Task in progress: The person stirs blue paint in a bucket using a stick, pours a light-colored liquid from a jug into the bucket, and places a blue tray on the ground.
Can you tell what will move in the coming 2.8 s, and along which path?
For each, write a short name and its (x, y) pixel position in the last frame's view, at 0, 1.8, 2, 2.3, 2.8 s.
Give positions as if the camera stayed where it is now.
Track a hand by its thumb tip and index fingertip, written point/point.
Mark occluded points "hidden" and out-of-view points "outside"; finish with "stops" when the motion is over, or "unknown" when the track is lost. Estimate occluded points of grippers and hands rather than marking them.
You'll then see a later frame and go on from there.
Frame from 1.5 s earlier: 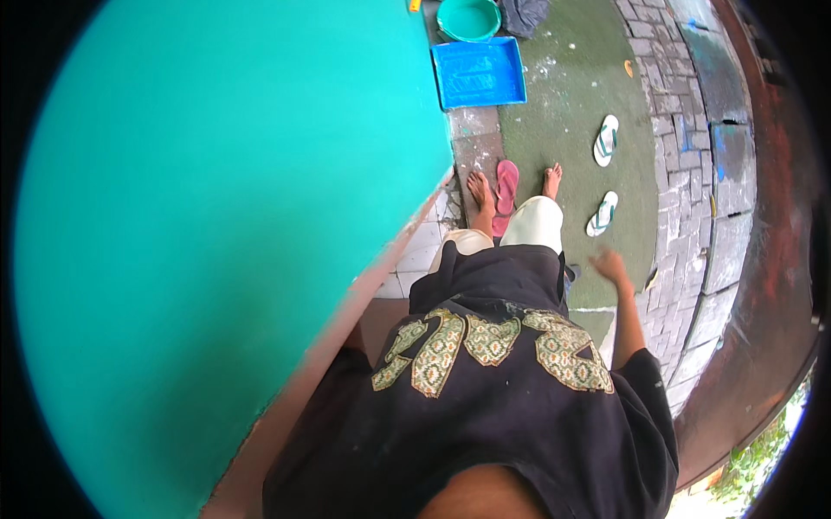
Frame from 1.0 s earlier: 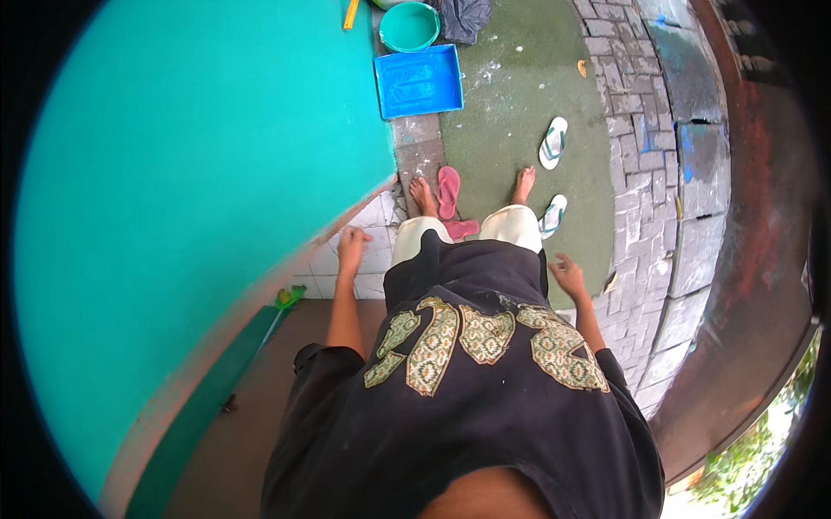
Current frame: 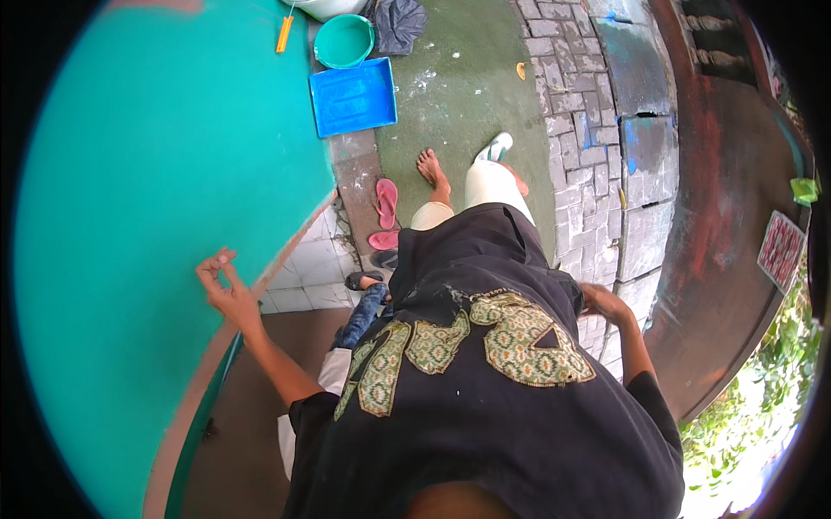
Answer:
right hand: (575, 282)/(567, 291) (560, 204)/(554, 194) (560, 193)/(557, 190) (564, 174)/(562, 172) (559, 74)/(562, 76)

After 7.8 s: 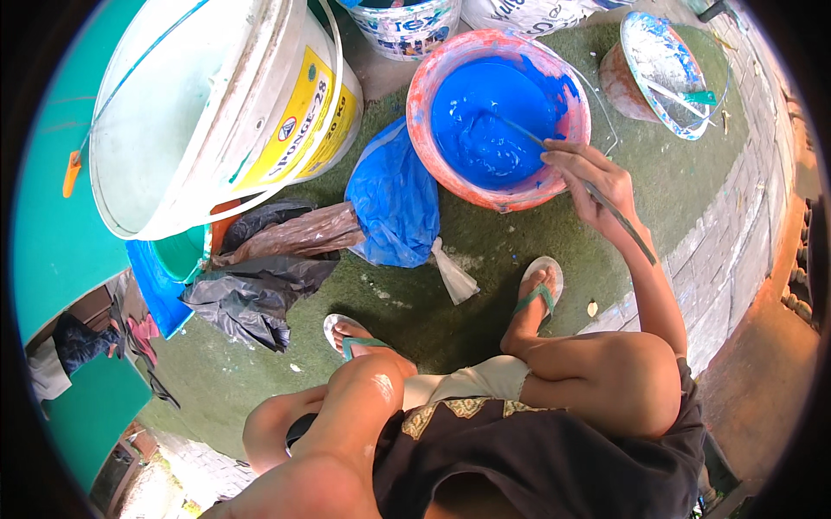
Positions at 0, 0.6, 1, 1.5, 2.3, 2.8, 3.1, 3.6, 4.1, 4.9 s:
paint-stained stirring stick: (576, 176) (621, 162) (617, 192) (568, 125) (589, 147) (592, 129) (604, 137) (592, 129) (579, 131) (618, 176)
right hand: (564, 168)/(551, 158) (617, 159)/(604, 152) (597, 185)/(587, 179) (547, 125)/(537, 116) (553, 158)/(540, 155) (556, 135)/(545, 134) (571, 146)/(559, 145) (561, 137)/(550, 131) (549, 128)/(538, 117) (587, 174)/(574, 167)

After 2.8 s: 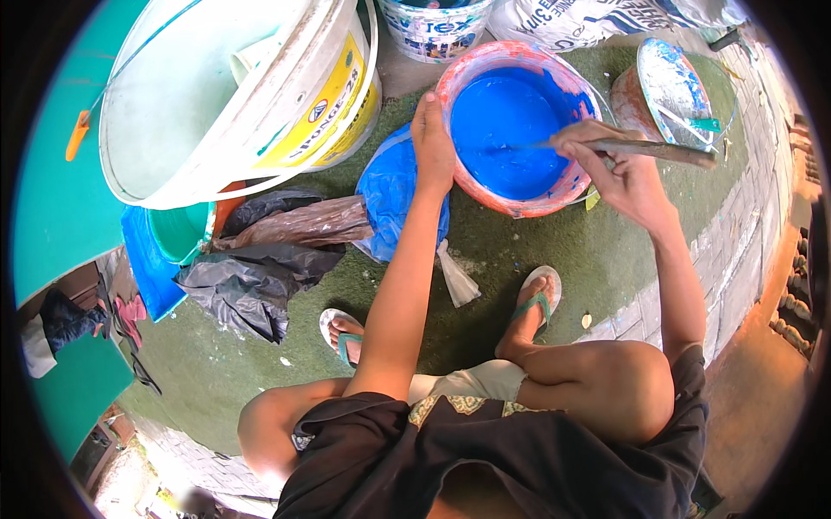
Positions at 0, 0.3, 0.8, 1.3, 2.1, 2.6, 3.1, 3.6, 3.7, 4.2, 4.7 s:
paint-stained stirring stick: (608, 145) (617, 154) (607, 145) (596, 146) (629, 191) (625, 157) (613, 186) (602, 213) (609, 197) (607, 197) (601, 179)
left hand: (428, 92)/(454, 88) (428, 93)/(452, 87) (427, 93)/(449, 88) (427, 92)/(451, 89) (426, 93)/(451, 87) (429, 91)/(454, 86) (443, 95)/(476, 87) (432, 98)/(469, 83) stops
right hand: (574, 148)/(564, 146) (586, 160)/(575, 158) (578, 150)/(568, 144) (568, 141)/(559, 129) (599, 187)/(588, 179) (616, 158)/(610, 151) (634, 197)/(621, 192) (614, 215)/(602, 212) (626, 206)/(613, 202) (620, 202)/(607, 197) (613, 193)/(601, 189)

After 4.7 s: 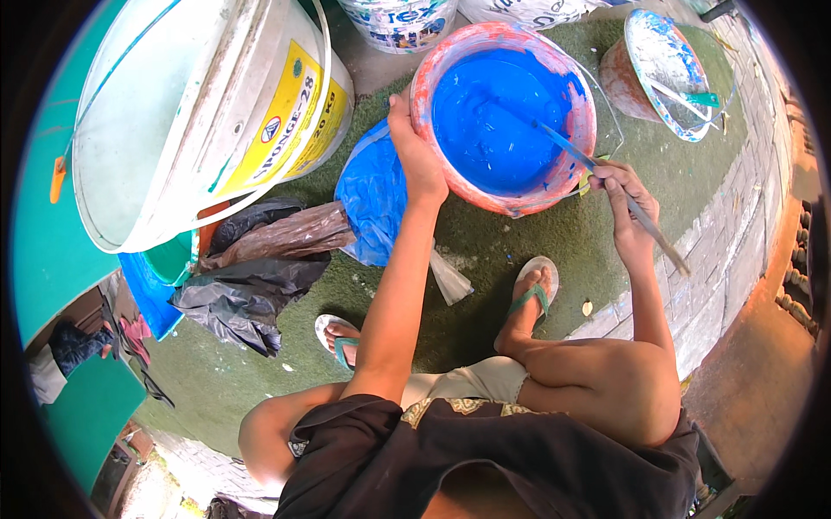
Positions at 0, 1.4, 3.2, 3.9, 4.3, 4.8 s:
paint-stained stirring stick: (592, 166) (607, 230) (629, 146) (596, 159) (604, 188) (604, 193)
left hand: (389, 96)/(435, 73) (379, 101)/(419, 80) stops
right hand: (607, 180)/(593, 176) (592, 220)/(574, 211) (591, 144)/(579, 139) (587, 160)/(574, 151) (607, 180)/(594, 175) (609, 184)/(596, 182)

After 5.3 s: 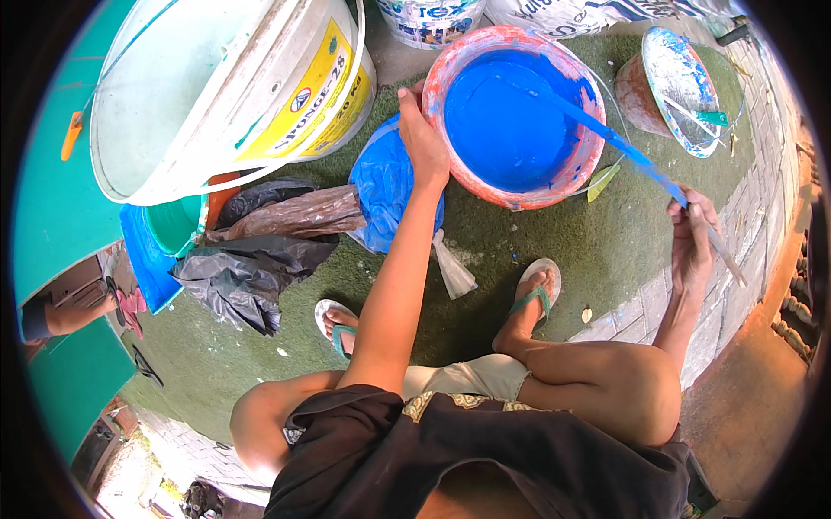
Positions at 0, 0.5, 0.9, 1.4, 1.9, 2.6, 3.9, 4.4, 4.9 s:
paint-stained stirring stick: (644, 162) (627, 210) (624, 199) (614, 176) (607, 173) (619, 198) (598, 177) (593, 184) (603, 197)
cream plastic jug with long handle: (234, 51) (234, 51) (234, 51) (234, 51) (234, 51) (234, 51) (234, 51) (267, 50) (231, 50)
left hand: (396, 91)/(437, 80) (396, 90)/(437, 78) (397, 90)/(438, 80) (396, 91)/(437, 80) (394, 92)/(437, 80) (394, 91)/(435, 81) (124, 45)/(133, 55) (258, 90)/(230, 113) (259, 98)/(264, 110)
right hand: (693, 206)/(683, 191) (615, 202)/(607, 195) (611, 194)/(599, 181) (605, 172)/(593, 161) (607, 172)/(595, 164) (611, 185)/(600, 182) (600, 179)/(587, 174) (582, 174)/(570, 166) (591, 193)/(579, 178)

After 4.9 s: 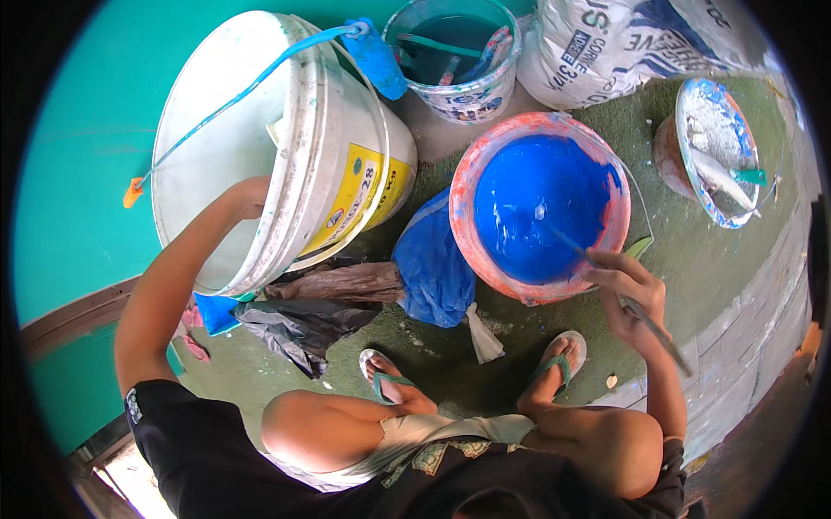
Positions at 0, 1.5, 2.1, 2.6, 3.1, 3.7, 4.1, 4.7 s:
paint-stained stirring stick: (615, 293) (618, 291) (634, 277) (634, 282) (634, 295) (602, 327) (605, 311) (598, 328)
cream plastic jug with long handle: (277, 134) (160, 212) (199, 343) (448, 343) (502, 310) (514, 281) (508, 262) (510, 250)
left hand: (307, 178)/(315, 183) (112, 298)/(120, 256) (142, 484)/(126, 399) (361, 403)/(348, 379) (418, 347)/(401, 335) (422, 322)/(400, 311) (406, 308)/(388, 287) (395, 306)/(374, 289)
right hand: (606, 286)/(592, 276) (612, 281)/(601, 277) (620, 266)/(614, 250) (620, 270)/(614, 259) (619, 275)/(612, 266) (589, 317)/(583, 301) (596, 297)/(590, 287) (589, 316)/(580, 312)

